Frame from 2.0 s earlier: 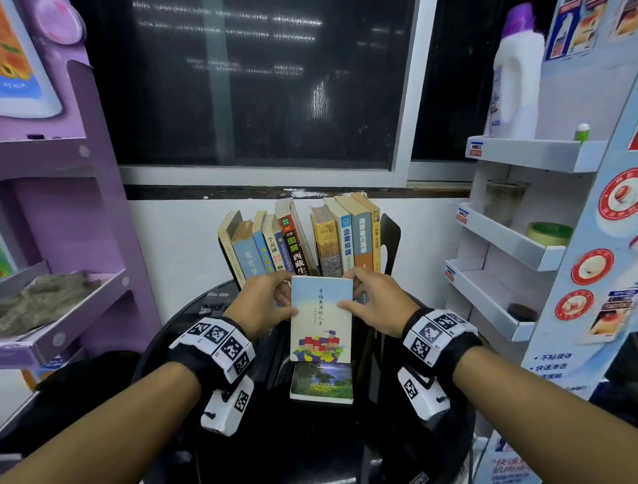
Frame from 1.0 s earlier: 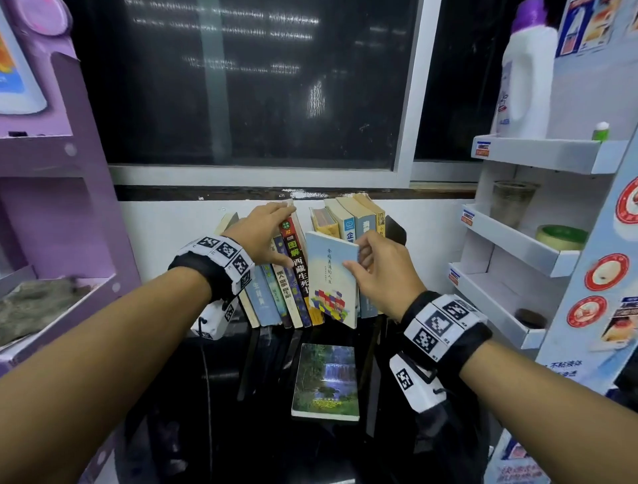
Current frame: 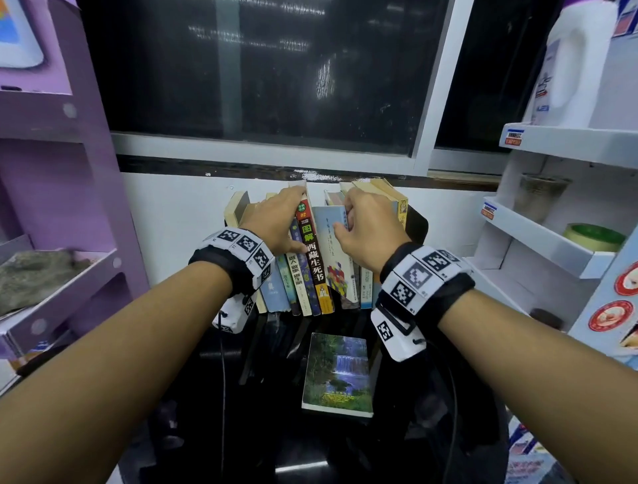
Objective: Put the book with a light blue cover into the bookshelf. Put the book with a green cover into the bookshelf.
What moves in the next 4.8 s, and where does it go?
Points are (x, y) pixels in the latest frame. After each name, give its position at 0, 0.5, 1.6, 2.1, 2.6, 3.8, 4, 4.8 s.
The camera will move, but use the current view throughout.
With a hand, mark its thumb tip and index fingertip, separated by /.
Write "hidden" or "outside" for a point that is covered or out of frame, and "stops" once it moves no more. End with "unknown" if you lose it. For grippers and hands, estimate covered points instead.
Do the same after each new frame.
light blue paperback book: (335, 253) (320, 231) (325, 269) (324, 273) (326, 274) (334, 272) stops
left hand: (307, 253)/(304, 192) (309, 252)/(302, 192) (308, 251)/(301, 191) (308, 252)/(299, 191) (307, 252)/(299, 193) (321, 367)/(297, 341) (327, 376)/(296, 352) (327, 378)/(304, 348)
right hand: (336, 219)/(342, 212) (321, 225)/(326, 216) (323, 256)/(317, 237) (324, 256)/(320, 244) (329, 260)/(320, 251) (354, 375)/(383, 352) (353, 387)/(389, 363) (352, 392)/(374, 357)

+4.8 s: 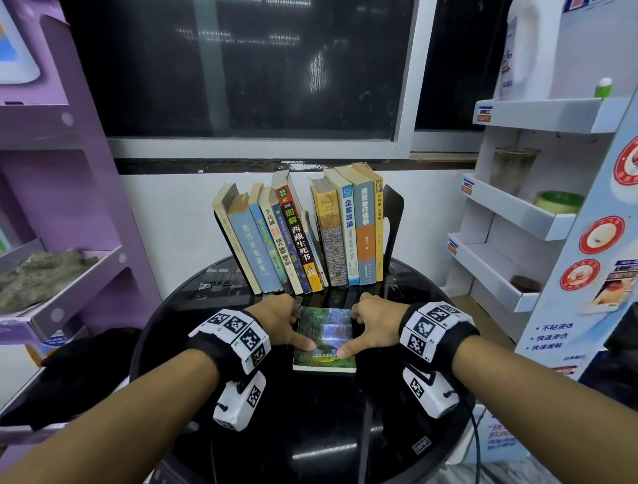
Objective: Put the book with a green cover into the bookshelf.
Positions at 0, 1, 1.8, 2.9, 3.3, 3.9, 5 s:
green waterfall-cover book: (325, 338) (325, 300) (334, 272) (330, 249) (330, 246) (320, 242) (318, 252)
left hand: (316, 344)/(296, 321) (302, 303)/(297, 269) (299, 248)/(293, 198) (294, 234)/(284, 177) stops
right hand: (338, 353)/(360, 325) (337, 297)/(347, 261) (345, 263)/(353, 237) (335, 236)/(341, 213) (334, 232)/(338, 211) (315, 223)/(316, 202) (315, 245)/(302, 213)

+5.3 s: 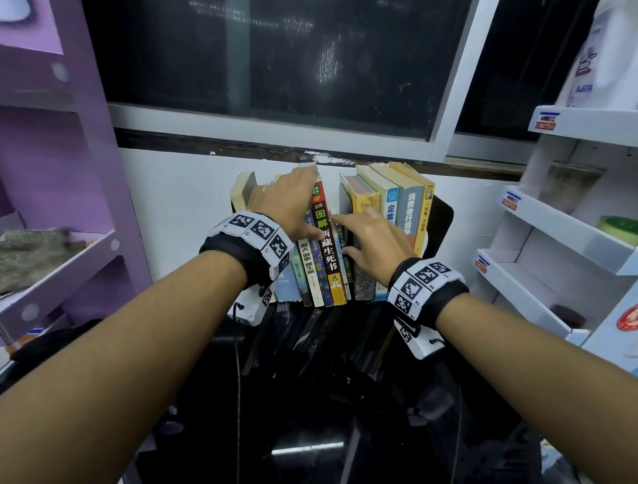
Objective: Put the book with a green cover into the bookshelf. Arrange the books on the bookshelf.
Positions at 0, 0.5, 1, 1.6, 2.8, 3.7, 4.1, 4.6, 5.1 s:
row of assorted books: (328, 239) (329, 238) (328, 237) (336, 235) (354, 236) (352, 238) stops
left hand: (324, 237)/(314, 174) (324, 237)/(314, 174) (323, 234)/(317, 177) (300, 206)/(287, 162) (338, 223)/(344, 169) (337, 223)/(341, 169) (335, 222)/(340, 168) stops
right hand: (344, 252)/(335, 214) (349, 255)/(339, 223) (356, 247)/(348, 202) (397, 213)/(398, 166) (407, 222)/(410, 181) (351, 261)/(359, 220) (357, 259)/(356, 230) (369, 256)/(354, 236) (367, 258)/(351, 234)

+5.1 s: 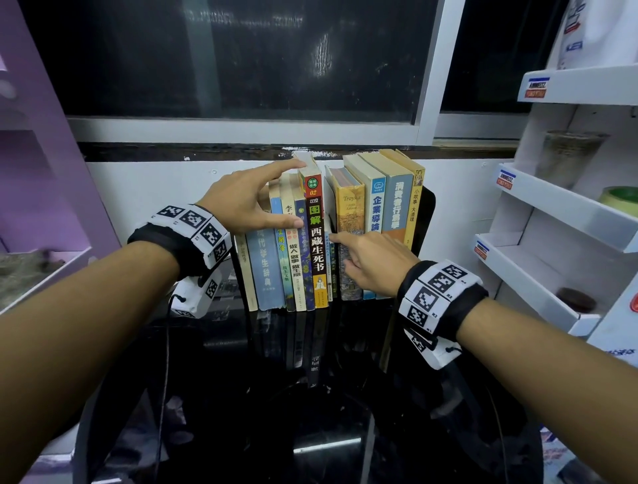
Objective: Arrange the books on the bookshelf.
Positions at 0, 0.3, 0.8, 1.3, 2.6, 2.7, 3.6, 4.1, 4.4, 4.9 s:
left hand: (301, 222)/(301, 163) (301, 220)/(301, 162) (290, 199)/(299, 163) (292, 194)/(305, 161) (294, 189)/(311, 158) stops
right hand: (345, 256)/(327, 231) (338, 262)/(326, 230) (290, 288)/(266, 259) (281, 299)/(245, 258) (277, 296)/(242, 261) (277, 295)/(242, 260) (276, 297)/(243, 261) (279, 296)/(244, 259) (296, 272)/(295, 246) (338, 263)/(337, 239)

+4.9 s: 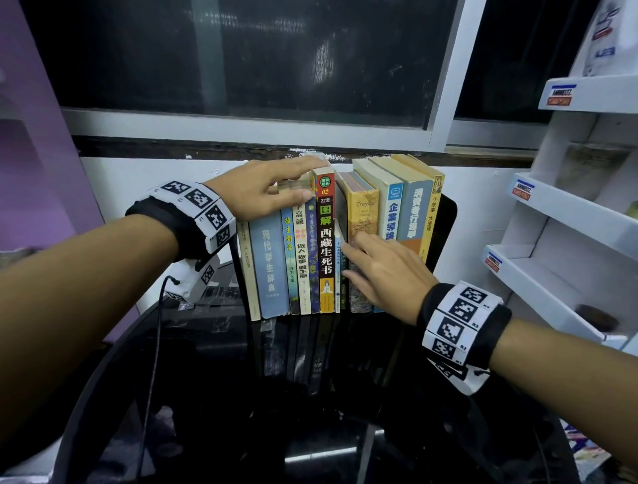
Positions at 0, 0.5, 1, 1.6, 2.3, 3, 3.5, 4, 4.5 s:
left hand: (310, 193)/(328, 162) (309, 192)/(326, 160) (316, 196)/(328, 161) (343, 214)/(340, 165) (354, 213)/(351, 169) (368, 215)/(365, 197) (367, 213)/(360, 188) (389, 206)/(376, 179) (392, 203)/(378, 177)
right hand: (350, 273)/(350, 248) (362, 277)/(355, 250) (359, 253)/(364, 207) (353, 257)/(365, 188) (364, 248)/(374, 173) (377, 250)/(386, 177) (374, 249)/(383, 176) (396, 247)/(398, 173) (388, 243)/(393, 173)

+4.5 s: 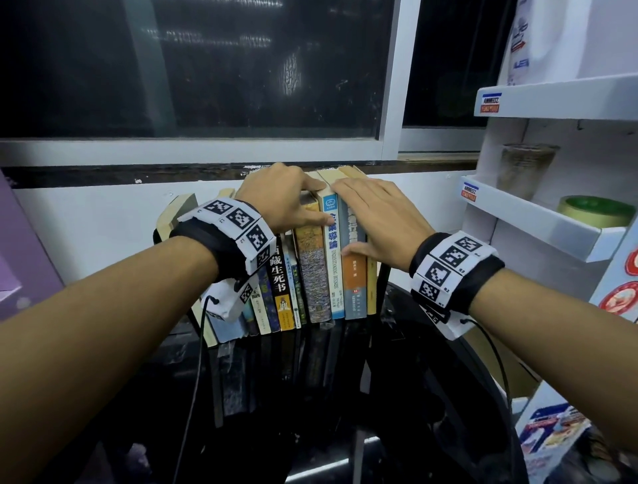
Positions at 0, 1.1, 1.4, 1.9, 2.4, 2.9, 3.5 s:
left hand: (337, 217)/(325, 191) (335, 217)/(323, 184) (336, 218)/(326, 188) (348, 220)/(329, 197) stops
right hand: (338, 256)/(336, 187) (347, 264)/(342, 186) (348, 265)/(342, 188) (365, 246)/(366, 176) (358, 238)/(361, 178) stops

